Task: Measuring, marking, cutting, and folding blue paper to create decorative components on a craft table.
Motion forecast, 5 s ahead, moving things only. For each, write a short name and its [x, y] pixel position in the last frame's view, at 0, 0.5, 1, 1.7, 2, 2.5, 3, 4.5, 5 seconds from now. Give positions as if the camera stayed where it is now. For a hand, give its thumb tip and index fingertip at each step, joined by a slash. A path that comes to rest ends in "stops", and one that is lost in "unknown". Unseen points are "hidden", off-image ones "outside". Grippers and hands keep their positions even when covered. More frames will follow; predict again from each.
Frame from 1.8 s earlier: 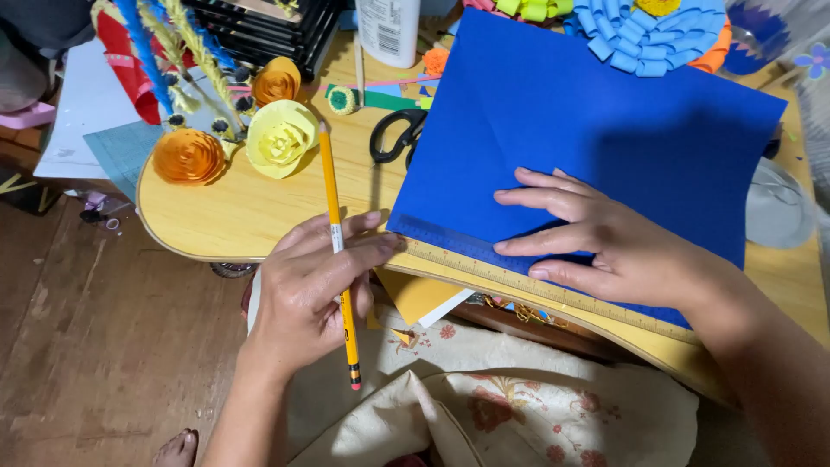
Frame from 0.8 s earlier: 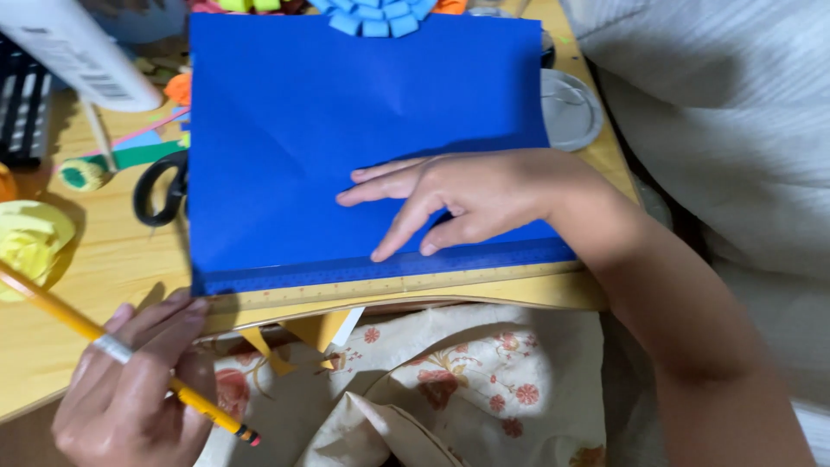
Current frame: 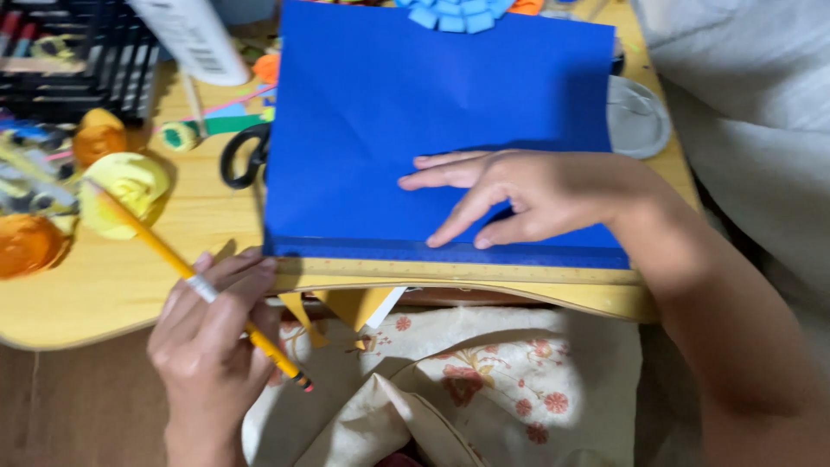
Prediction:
clear plastic ruler: [454, 262] [450, 263] [449, 268] [446, 267] [437, 265] [451, 263] stops
yellow pencil: [201, 285] [198, 290] [198, 304] [200, 295] [200, 286] [232, 271] [536, 155] [571, 174] [489, 157]
left hand: [260, 289]/[273, 289] [243, 295]/[267, 287] [256, 294]/[268, 288] [262, 292]/[273, 286] [260, 291]/[276, 287] [274, 291]/[269, 217] [604, 164]/[618, 181] [647, 230]/[609, 226] [560, 227]/[523, 222]
right hand: [478, 244]/[432, 247] [477, 251]/[430, 252] [484, 256]/[433, 254] [483, 257]/[433, 260] [492, 262]/[446, 262] [441, 342]/[448, 263] [446, 333]/[453, 267] [453, 328]/[458, 271] [451, 329]/[451, 268]

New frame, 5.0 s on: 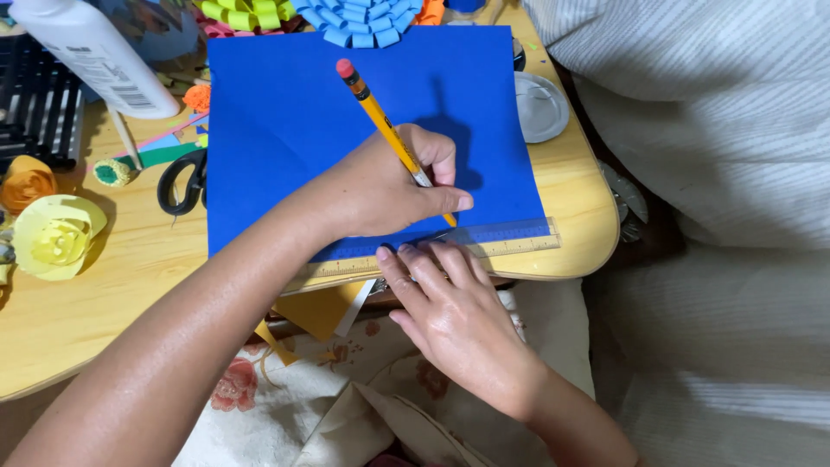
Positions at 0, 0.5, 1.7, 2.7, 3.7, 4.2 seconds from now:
clear plastic ruler: [386, 252] [385, 252] [379, 251] [390, 229] [371, 230] [369, 229]
yellow pencil: [398, 147] [272, 152] [123, 206] [133, 257] [186, 345] [184, 342]
left hand: [472, 200]/[437, 200] [368, 213]/[328, 215] [206, 164]/[228, 156] [193, 239]/[169, 189] [202, 282]/[211, 291] [207, 283]/[209, 297]

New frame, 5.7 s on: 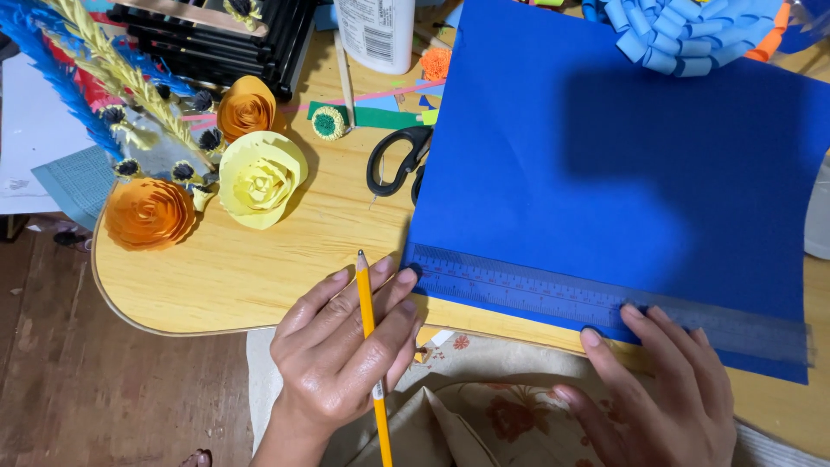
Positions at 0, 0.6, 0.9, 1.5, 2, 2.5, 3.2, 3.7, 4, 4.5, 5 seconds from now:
clear plastic ruler: [607, 309] [604, 307] [601, 307] [602, 307] [605, 305] [613, 309] [586, 304] [593, 308] [588, 307] [604, 312] [618, 321]
yellow pencil: [375, 363] [371, 364] [369, 364] [370, 363] [374, 362] [376, 364] [325, 321] [323, 285] [320, 283] [362, 347] [377, 370]
left hand: [411, 325]/[411, 313] [413, 321]/[404, 306] [411, 321]/[405, 306] [413, 322]/[407, 310] [429, 319]/[408, 316] [422, 311]/[408, 313] [397, 299]/[375, 290] [397, 300]/[376, 260] [397, 298]/[377, 254] [410, 310]/[400, 296] [426, 318]/[408, 315]
right hand: [560, 379]/[587, 342] [559, 379]/[587, 341] [558, 377]/[586, 340] [561, 377]/[591, 341] [545, 371]/[587, 342] [557, 372]/[583, 338] [560, 377]/[592, 333] [568, 367]/[601, 334] [574, 367]/[605, 333] [558, 379]/[600, 323] [560, 374]/[588, 325]

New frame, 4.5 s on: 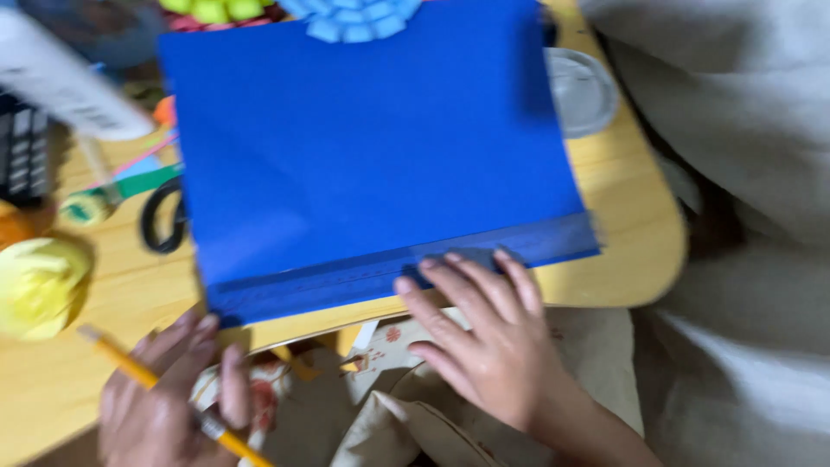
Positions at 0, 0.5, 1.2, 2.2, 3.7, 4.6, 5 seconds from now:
blue paper sheet: [376, 153] [376, 153] [376, 153] [376, 153] [393, 201] [388, 200] [380, 181]
clear plastic ruler: [409, 271] [409, 275] [431, 262] [430, 250] [404, 286] stops
yellow pencil: [182, 405] [189, 421] [177, 421] [179, 419] [315, 294] [339, 223] [344, 213]
light blue paper flower: [353, 13] [353, 13] [353, 13] [353, 13] [353, 13] [313, 63] outside
left hand: [232, 347]/[214, 340] [225, 352]/[206, 357] [229, 349]/[189, 366] [225, 348]/[190, 363] [275, 334]/[271, 291] [325, 237]/[319, 205] [332, 222]/[323, 182]
right hand: [405, 346]/[402, 284] [413, 339]/[413, 286] [409, 339]/[420, 284] [411, 337]/[421, 271] [495, 120]/[469, 79] [364, 45]/[376, 43] outside

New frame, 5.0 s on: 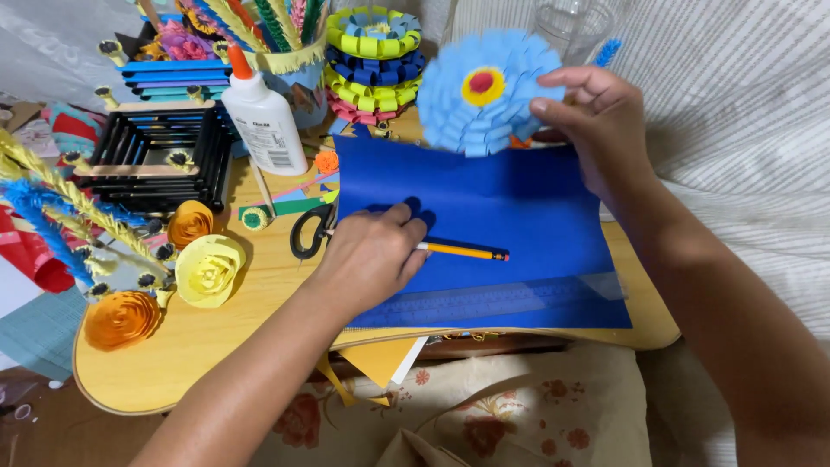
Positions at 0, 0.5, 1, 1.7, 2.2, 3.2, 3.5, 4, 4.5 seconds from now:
clear plastic ruler: [490, 300] [490, 300] [490, 300] [490, 300] [490, 300] [490, 300] [476, 296] [484, 285] [502, 275]
yellow pencil: [434, 248] [434, 246] [432, 246] [433, 248] [431, 247] [399, 193] [369, 179] [380, 224] [378, 229]
light blue paper flower: [488, 91] [572, 2] [575, 21] [576, 35] stops
orange looped paper flower: [521, 140] [521, 140] [521, 140] [488, 112] [492, 68] [481, 83] stops
left hand: [425, 253]/[422, 224] [421, 252]/[412, 241] [423, 249]/[415, 236] [424, 251]/[417, 238] [424, 249]/[417, 239] [390, 168]/[377, 185] [436, 163]/[411, 180] [410, 232]/[419, 202] [402, 227]/[415, 207]
right hand: [531, 104]/[539, 86] outside [598, 43]/[631, 4] [519, 123]/[527, 117] [537, 84]/[541, 68] [535, 251]/[532, 235] [452, 371]/[453, 303] [445, 353]/[455, 311] [441, 346]/[456, 294]

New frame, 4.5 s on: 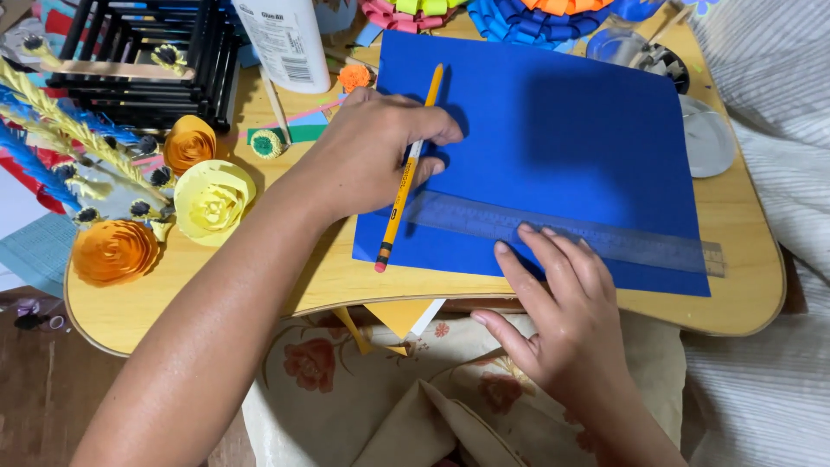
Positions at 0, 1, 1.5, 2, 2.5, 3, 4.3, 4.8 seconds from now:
blue paper sheet: [532, 162] [531, 165] [531, 165] [531, 165] [531, 165] [547, 155] [433, 135] [460, 67]
clear plastic ruler: [560, 235] [544, 241] [544, 233] [542, 245] [551, 236] [553, 242] [686, 241] [709, 249]
yellow pencil: [411, 166] [372, 97] [328, 81] [312, 133] [327, 189] [297, 283] stops
left hand: [437, 166]/[457, 142] [376, 119]/[358, 88] [322, 139]/[324, 101] [303, 188]/[297, 162] [369, 209]/[356, 185] [424, 225]/[424, 181] [307, 46]/outside unknown
right hand: [474, 311]/[498, 252] [559, 234]/[531, 171] [533, 243]/[516, 209] [530, 256]/[516, 219] [531, 250]/[518, 206] [530, 254]/[513, 203] [681, 197]/[702, 175] [677, 96]/outside

